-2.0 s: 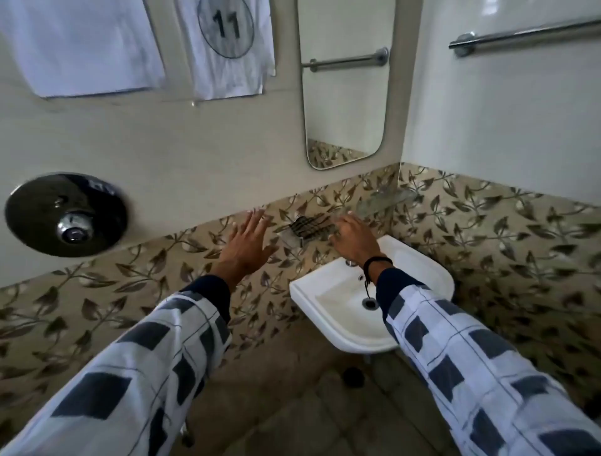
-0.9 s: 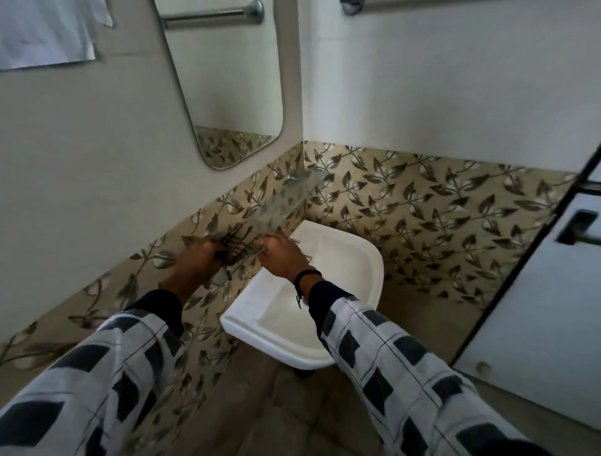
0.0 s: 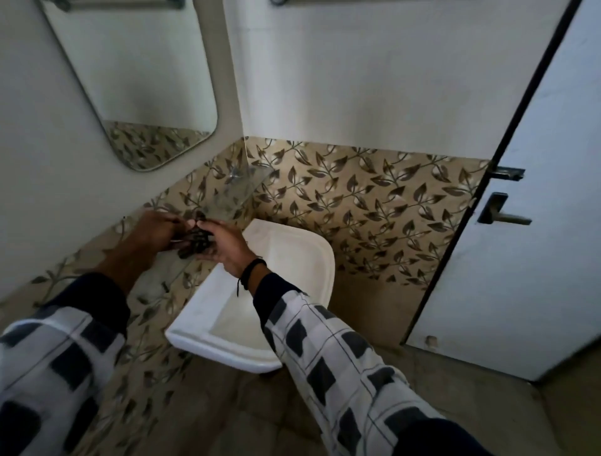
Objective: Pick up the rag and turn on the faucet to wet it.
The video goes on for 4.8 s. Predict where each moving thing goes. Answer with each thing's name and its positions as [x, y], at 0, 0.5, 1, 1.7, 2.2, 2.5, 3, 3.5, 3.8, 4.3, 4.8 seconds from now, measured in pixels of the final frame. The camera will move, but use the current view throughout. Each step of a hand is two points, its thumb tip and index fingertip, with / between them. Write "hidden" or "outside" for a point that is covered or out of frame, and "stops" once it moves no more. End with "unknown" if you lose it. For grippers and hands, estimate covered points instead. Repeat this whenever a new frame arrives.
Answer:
dark checkered rag: [194, 240] [218, 239] [215, 226] [226, 266] [249, 285] [248, 290] [234, 285] [230, 273] [224, 282] stops
left hand: [191, 226]/[189, 230] [213, 227]/[209, 234] [198, 217]/[205, 218] [222, 237]/[234, 238] [218, 320]/[205, 298] [212, 335]/[200, 303] [208, 343]/[201, 296] [201, 348]/[195, 301] stops
right hand: [197, 227]/[198, 229] [221, 235]/[223, 230] [235, 246]/[233, 236] [233, 238]/[227, 245] [251, 262]/[251, 281] [250, 265]/[247, 286] [232, 272]/[229, 284] [226, 281]/[229, 274] [213, 295]/[221, 279] [212, 290]/[216, 275] [210, 294]/[213, 279]

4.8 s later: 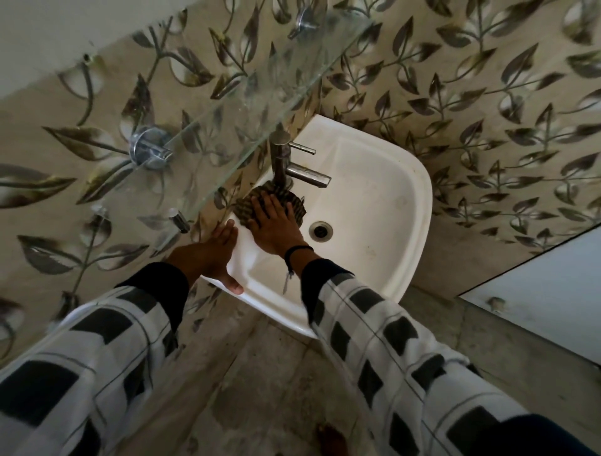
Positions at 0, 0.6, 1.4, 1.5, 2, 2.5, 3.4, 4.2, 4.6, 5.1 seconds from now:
dark checkered rag: [269, 204] [273, 198] [269, 199] [268, 198] [259, 203] [258, 208] [266, 208] [273, 202] [277, 199] [268, 207]
right hand: [252, 220]/[257, 197] [249, 210]/[259, 186] [250, 208]/[258, 189] [254, 206]/[260, 187] [255, 213]/[262, 195] [253, 220]/[258, 199] [260, 215]/[270, 195] [264, 211]/[284, 194] [268, 208]/[292, 190] [263, 215]/[271, 196]

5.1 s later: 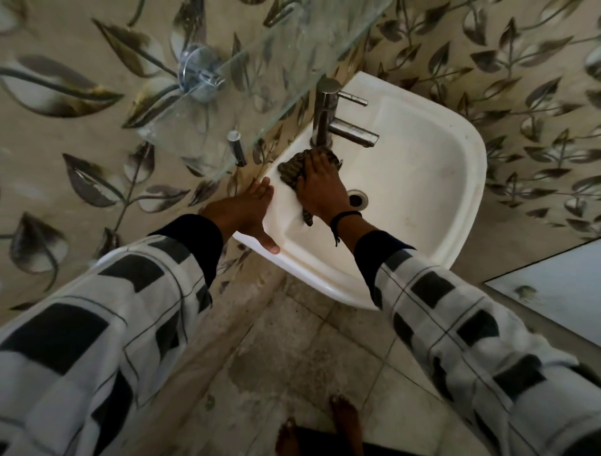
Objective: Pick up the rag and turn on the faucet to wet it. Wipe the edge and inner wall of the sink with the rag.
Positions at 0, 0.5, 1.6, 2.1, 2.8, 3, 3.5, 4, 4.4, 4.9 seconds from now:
dark checkered rag: [305, 167] [300, 166] [315, 172] [298, 190] [286, 202] [298, 185] [300, 184] [275, 210] [277, 216] [277, 215]
left hand: [274, 251]/[267, 181] [274, 251]/[266, 180] [324, 181]/[314, 151] [303, 206]/[294, 169] [294, 215]/[283, 183] [309, 199]/[299, 165] [310, 200]/[299, 164] [288, 224]/[272, 193] [284, 227]/[266, 200] [283, 224]/[262, 200]
right hand: [300, 174]/[308, 156] [296, 175]/[296, 150] [337, 232]/[337, 224] [323, 260]/[323, 250] [324, 258]/[324, 249] [322, 256]/[325, 252] [323, 253]/[332, 252] [321, 251]/[332, 258] [321, 254]/[327, 252] [323, 257]/[323, 247]

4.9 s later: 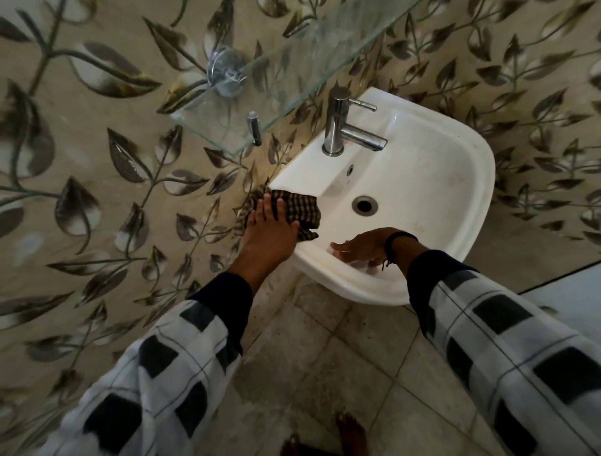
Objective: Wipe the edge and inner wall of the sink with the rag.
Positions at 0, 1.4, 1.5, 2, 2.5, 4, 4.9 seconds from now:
dark checkered rag: [288, 212] [292, 237] [277, 224] [323, 259] [323, 260] [301, 256] [343, 277]
left hand: [294, 220]/[275, 198] [291, 243]/[288, 222] [279, 230]/[270, 213] [320, 265]/[315, 245] [323, 274]/[319, 251] [290, 222]/[301, 189] [292, 239]/[305, 194]
right hand: [332, 254]/[332, 247] [335, 255]/[337, 256] [331, 248]/[339, 260] [343, 255]/[341, 255] [346, 255]/[341, 257] [313, 267]/[306, 238] [354, 290]/[355, 267]

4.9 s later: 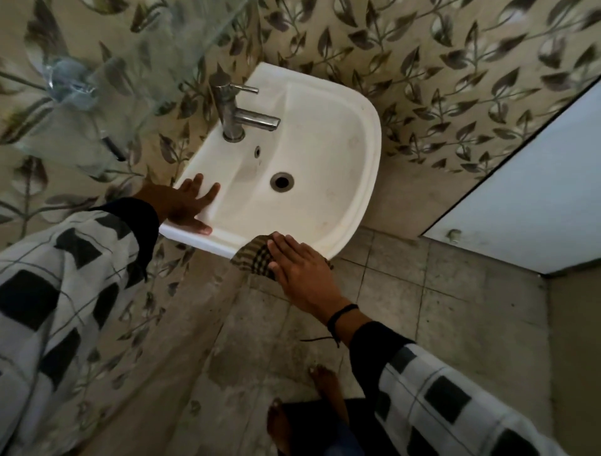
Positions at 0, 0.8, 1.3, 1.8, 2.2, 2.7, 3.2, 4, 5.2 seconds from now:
dark checkered rag: [263, 256] [299, 252] [316, 245] [323, 235] [332, 227] [335, 217] [334, 215] [342, 201] [356, 167]
left hand: [211, 233]/[215, 185] [210, 232]/[213, 185] [221, 241]/[223, 180] [263, 239]/[245, 181] [287, 266]/[255, 213] [292, 150]/[270, 108] [289, 130]/[291, 121] [293, 145]/[299, 107] [293, 144]/[300, 106]
right hand: [274, 264]/[273, 244] [294, 251]/[306, 236] [298, 238]/[312, 226] [316, 230]/[337, 211] [331, 226]/[356, 210] [331, 216]/[355, 204] [332, 217]/[353, 203] [338, 204]/[360, 186] [353, 169]/[370, 158]

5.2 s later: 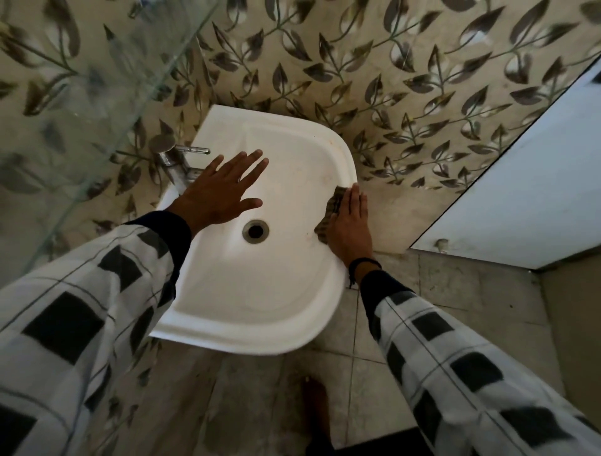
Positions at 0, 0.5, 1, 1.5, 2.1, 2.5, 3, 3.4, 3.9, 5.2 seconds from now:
dark checkered rag: [334, 213] [336, 212] [338, 219] [336, 208] [347, 179] [344, 186] [340, 167] [340, 163] [330, 143] [299, 129]
left hand: [260, 199]/[263, 157] [261, 203]/[261, 159] [260, 195]/[261, 157] [264, 173]/[265, 148] [266, 174]/[254, 173] [262, 175]/[244, 179] [260, 172]/[247, 178] [255, 175]/[245, 179] [256, 172]/[245, 178] [256, 174]/[250, 176]
right hand: [332, 217]/[349, 200] [334, 215]/[350, 194] [350, 217]/[358, 194] [338, 219]/[341, 202] [354, 186]/[357, 170] [338, 218]/[341, 190] [335, 200]/[341, 179] [331, 195]/[338, 167] [322, 160]/[328, 142] [301, 151]/[290, 120]

